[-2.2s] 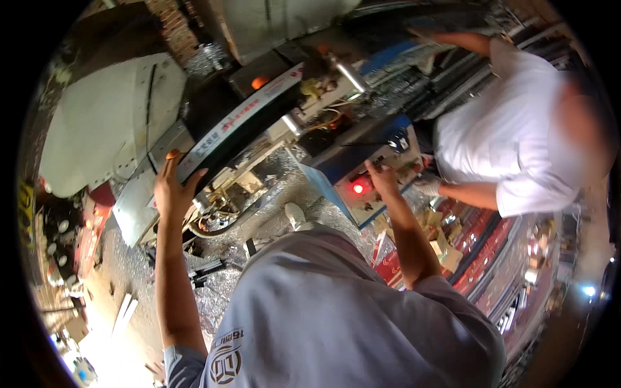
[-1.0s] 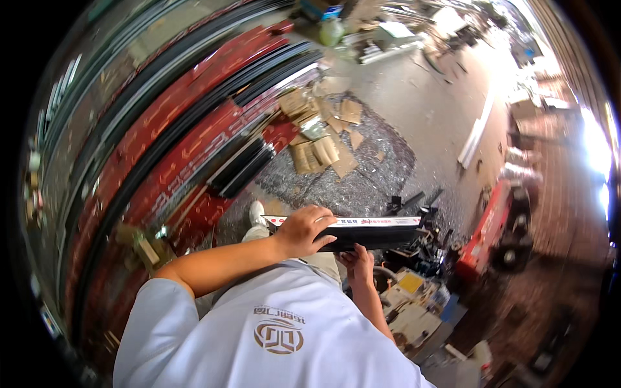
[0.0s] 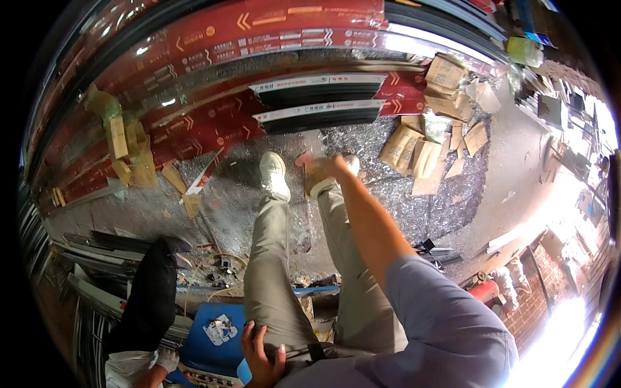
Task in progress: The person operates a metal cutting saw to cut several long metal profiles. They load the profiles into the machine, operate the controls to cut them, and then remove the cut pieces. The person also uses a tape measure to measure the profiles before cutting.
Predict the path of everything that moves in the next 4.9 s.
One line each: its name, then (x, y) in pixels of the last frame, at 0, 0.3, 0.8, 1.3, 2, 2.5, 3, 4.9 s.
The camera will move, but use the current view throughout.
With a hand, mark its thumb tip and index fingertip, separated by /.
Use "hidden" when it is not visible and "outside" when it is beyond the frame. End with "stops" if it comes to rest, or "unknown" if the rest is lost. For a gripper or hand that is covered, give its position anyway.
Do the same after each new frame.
left hand: (283, 348)/(265, 330) (270, 348)/(258, 331) (272, 280)/(263, 260) (416, 247)/(413, 232) (521, 204)/(517, 195) (553, 196)/(547, 188) (547, 187)/(542, 180) (554, 208)/(551, 209)
right hand: (321, 165)/(323, 159) (332, 253)/(333, 245) (385, 314)/(382, 305) (413, 312)/(409, 307) (472, 288)/(466, 286) (514, 254)/(510, 251) (536, 243)/(533, 243) (576, 177)/(575, 176)

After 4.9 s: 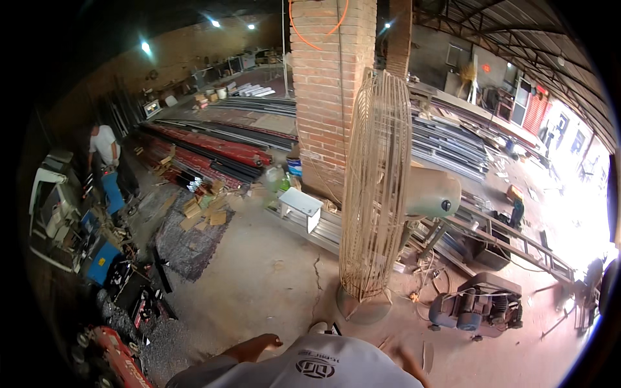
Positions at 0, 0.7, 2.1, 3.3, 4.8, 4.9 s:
left hand: (283, 343)/(277, 344) (344, 336)/(339, 333) (513, 351)/(509, 348) (564, 342)/(561, 341) unknown
right hand: (407, 318)/(410, 321) outside outside unknown

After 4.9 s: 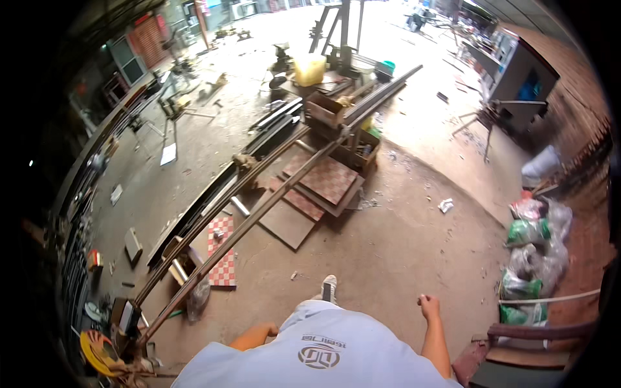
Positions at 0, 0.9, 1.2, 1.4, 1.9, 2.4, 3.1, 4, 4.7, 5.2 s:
left hand: (286, 328)/(281, 329) (385, 182)/(379, 185) (403, 137)/(398, 140) (411, 94)/(407, 96) (430, 93)/(423, 95) (432, 73)/(427, 77) (421, 58)/(417, 61) (407, 33)/(406, 33) (414, 35)/(413, 36) (414, 23)/(413, 24)
right hand: (416, 296)/(414, 300) (472, 165)/(471, 171) (468, 170)/(469, 175) (463, 154)/(460, 157) (469, 124)/(468, 128) (473, 91)/(472, 94) (460, 81)/(461, 84) (443, 55)/(444, 58) (439, 38)/(440, 40) (442, 47)/(442, 48)

